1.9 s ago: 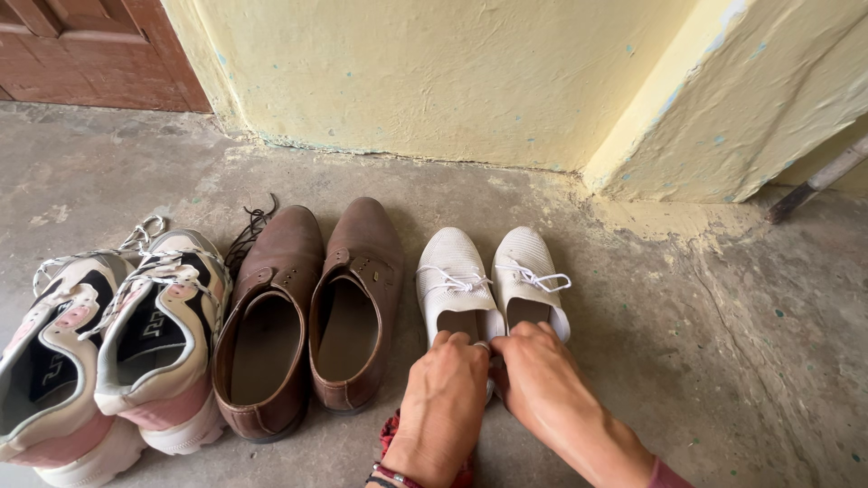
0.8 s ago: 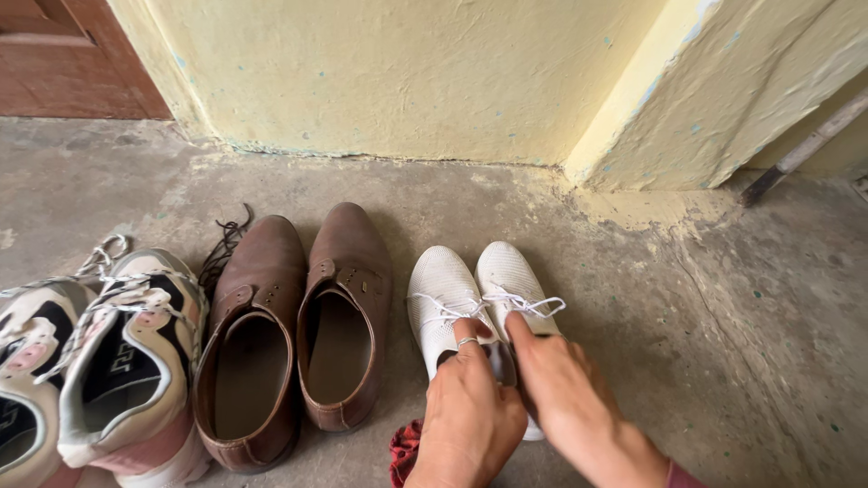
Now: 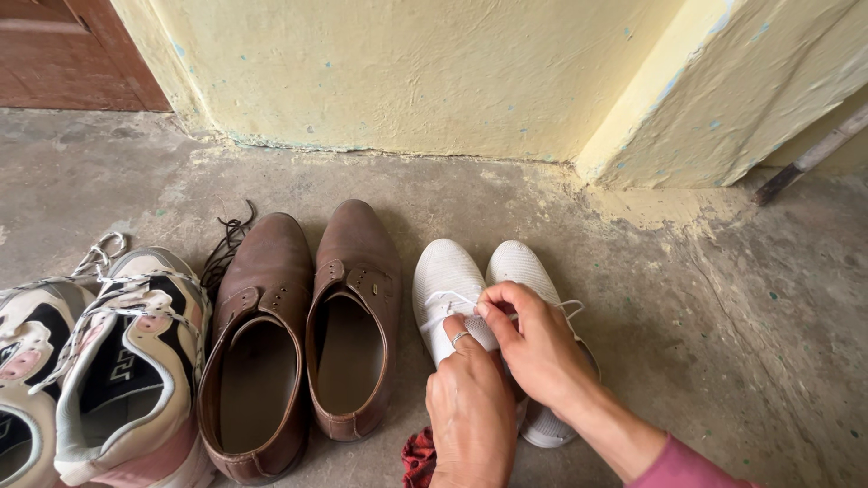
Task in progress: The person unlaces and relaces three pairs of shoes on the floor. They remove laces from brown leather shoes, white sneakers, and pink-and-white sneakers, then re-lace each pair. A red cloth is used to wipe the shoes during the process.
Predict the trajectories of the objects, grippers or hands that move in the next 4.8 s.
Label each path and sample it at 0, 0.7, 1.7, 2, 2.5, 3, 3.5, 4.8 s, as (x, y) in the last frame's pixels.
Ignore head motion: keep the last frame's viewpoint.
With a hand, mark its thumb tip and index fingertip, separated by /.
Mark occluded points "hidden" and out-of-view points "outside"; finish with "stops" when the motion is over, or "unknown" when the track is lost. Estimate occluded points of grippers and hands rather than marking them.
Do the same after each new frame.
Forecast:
white knit sneaker: (454, 332) (471, 349) stops
left hand: (491, 361)/(454, 321) (464, 328)/(465, 324) (469, 330)/(462, 327) (472, 330)/(461, 326) (474, 330)/(463, 330) (472, 333)/(462, 329) (473, 332)/(462, 328) (459, 299)/(462, 302)
right hand: (486, 309)/(484, 306) (495, 312)/(485, 310) (492, 326)/(488, 315) (488, 329)/(476, 318) (487, 319)/(483, 308) (489, 326)/(479, 315) (485, 320)/(483, 309) (493, 330)/(495, 317)

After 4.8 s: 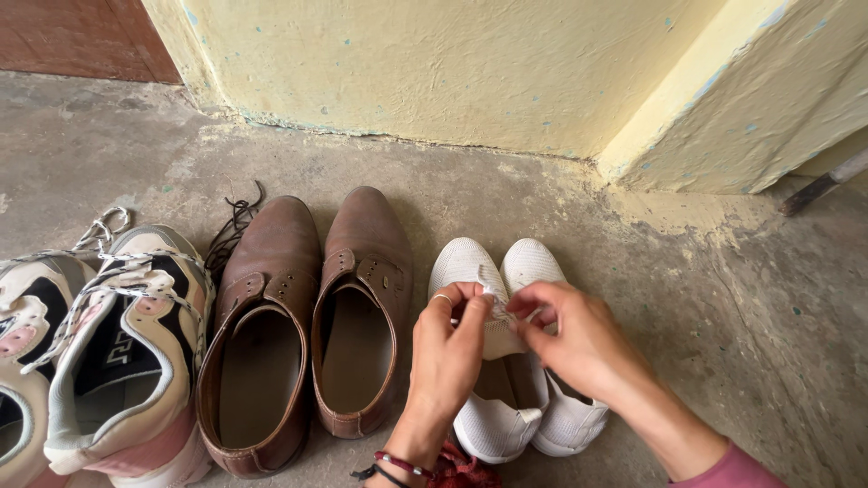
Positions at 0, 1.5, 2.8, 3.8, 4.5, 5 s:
left hand: (483, 293)/(484, 296) (456, 325)/(458, 312) (481, 348)/(445, 298) (481, 331)/(474, 318) stops
right hand: (514, 327)/(516, 313) (531, 319)/(517, 310) (513, 347)/(513, 304) (509, 330)/(507, 309) (512, 328)/(508, 310) (506, 312)/(506, 303)

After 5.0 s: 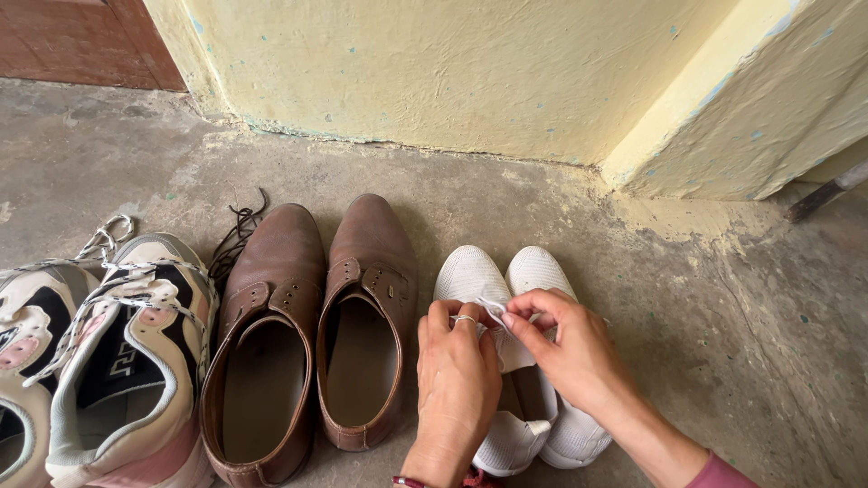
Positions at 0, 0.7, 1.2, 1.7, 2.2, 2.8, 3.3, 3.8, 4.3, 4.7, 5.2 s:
white knit sneaker: (494, 355) (499, 355) (490, 353) (496, 351) (499, 354) (499, 354) (489, 353) (487, 351) (468, 350) stops
left hand: (484, 336)/(480, 319) (495, 339)/(489, 329) (434, 278)/(458, 273) (457, 304)/(428, 259) (494, 340)/(490, 326) (425, 285)/(396, 260) (504, 344)/(510, 327) (510, 336)/(513, 323) (537, 336)/(533, 318) (557, 327)/(551, 326) (561, 325)/(549, 317)
right hand: (509, 319)/(509, 309) (560, 276)/(560, 257) (517, 341)/(511, 318) (554, 316)/(547, 301) (595, 313)/(594, 301) (558, 315)/(558, 308) (579, 306)/(573, 307) (550, 315)/(555, 317) (561, 298)/(557, 302) (574, 294)/(566, 300) (600, 300)/(595, 297)

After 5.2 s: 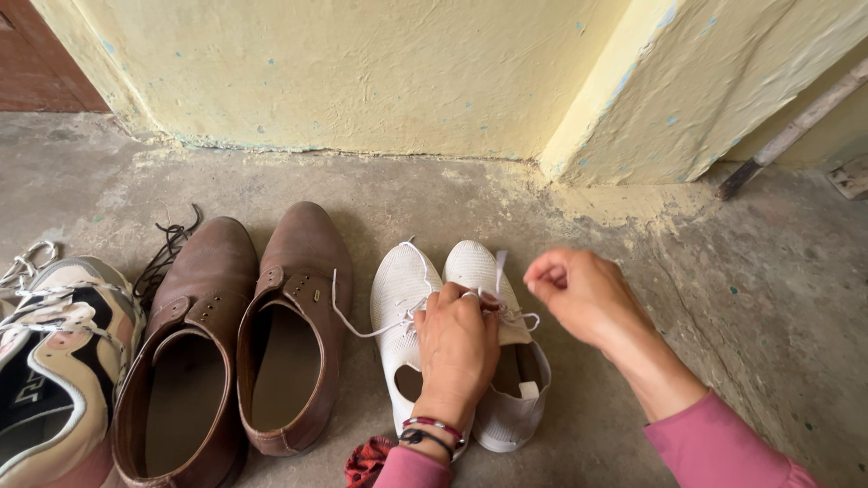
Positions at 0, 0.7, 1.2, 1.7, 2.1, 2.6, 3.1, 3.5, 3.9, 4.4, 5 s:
left hand: (497, 311)/(487, 305) (484, 294)/(467, 280) (491, 307)/(487, 306) (503, 315)/(486, 316) (500, 309)/(486, 312) (502, 307)/(490, 311) (497, 308)/(478, 316) (495, 311)/(473, 315) (496, 309)/(477, 315) (498, 309)/(479, 317) (481, 319)/(486, 303)
right hand: (535, 285)/(532, 282) (506, 316)/(509, 308) (513, 307)/(513, 300) (515, 313)/(513, 302) (510, 316)/(508, 299) (511, 317)/(507, 301) (509, 317)/(506, 302) (519, 308)/(514, 290) (519, 304)/(518, 297) (531, 288)/(525, 281) (526, 301)/(519, 295)

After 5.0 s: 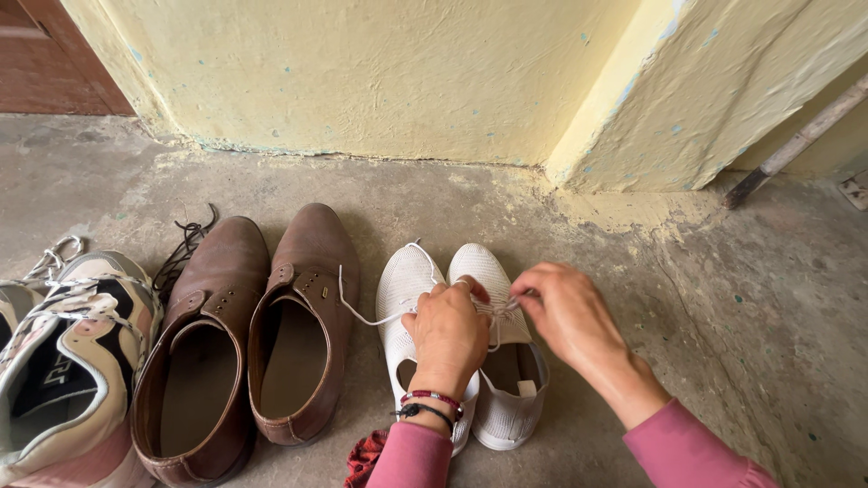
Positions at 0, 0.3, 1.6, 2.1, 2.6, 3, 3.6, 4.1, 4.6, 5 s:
white knit sneaker: (411, 339) (411, 339) (411, 339) (411, 339) (422, 330) (466, 325) (589, 325) (601, 333) stops
white knit sneaker: (500, 342) (502, 341) (502, 342) (504, 345) (495, 338) (545, 341) (655, 342) stops
brown leather shoe: (203, 350) (203, 350) (203, 350) (203, 350) (203, 350) (203, 350) (203, 350) (203, 350) (201, 343) (289, 333)
brown leather shoe: (304, 323) (304, 323) (304, 323) (304, 323) (304, 323) (304, 323) (304, 323) (304, 323) (246, 334) (357, 319)
left hand: (480, 318)/(486, 303) (481, 320)/(485, 304) (506, 293)/(481, 295) (415, 157)/(457, 215) (446, 355)/(439, 299) (495, 336)/(487, 301) (599, 319)/(604, 307) (313, 301)/(308, 286) (280, 338)/(266, 370) (364, 335)/(359, 345)
right hand: (524, 302)/(518, 296) (559, 269)/(559, 266) (522, 326)/(525, 305) (526, 331)/(524, 301) (531, 329)/(491, 299) (552, 308)/(529, 295) (679, 324)/(649, 298) (413, 407)/(393, 364) (272, 438)/(267, 365) (397, 387)/(384, 374)

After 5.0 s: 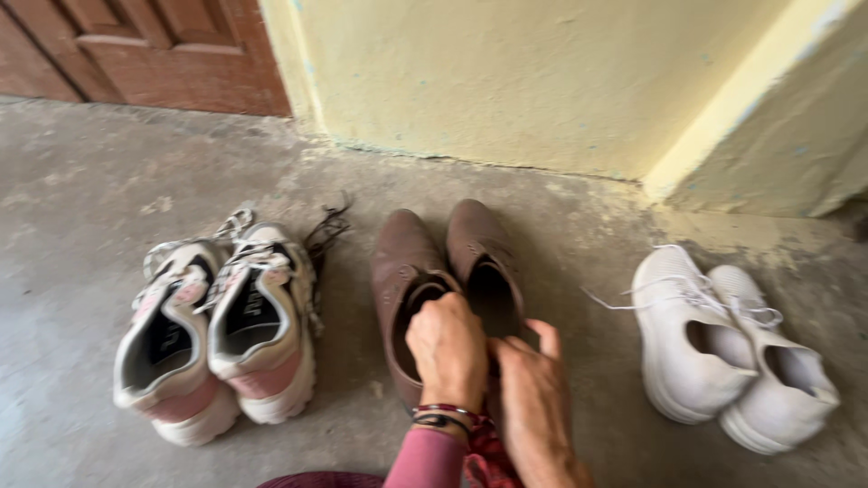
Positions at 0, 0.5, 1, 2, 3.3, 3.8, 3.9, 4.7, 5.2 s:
brown leather shoe: (412, 301) (546, 308) (541, 302) (497, 302) stops
brown leather shoe: (488, 287) (631, 300) (623, 298) (597, 307) stops
pink-and-white sneaker: (174, 342) (174, 342) (174, 342) (174, 342) (341, 340) stops
pink-and-white sneaker: (260, 323) (260, 323) (260, 323) (255, 300) (428, 334) (448, 338) (446, 343) (445, 328) (447, 339)
red patterned cloth: (488, 464) (488, 464) (488, 464) (350, 322) (391, 301) (344, 274) (352, 258) (304, 292) (364, 274)
left hand: (466, 314)/(460, 322) (587, 331)/(584, 334) (596, 329)/(581, 332) (291, 307)/(268, 276) (428, 334)/(393, 313) (401, 319)/(388, 318) (402, 323)/(393, 322) (408, 314)/(404, 322) (402, 316)/(397, 313)
right hand: (498, 360)/(485, 348) (624, 386)/(616, 352) (623, 370)/(617, 350) (409, 326)/(396, 291) (456, 296)/(433, 263) (400, 264)/(375, 265) (407, 256)/(383, 250) (365, 281)/(342, 292) (401, 269)/(395, 275)

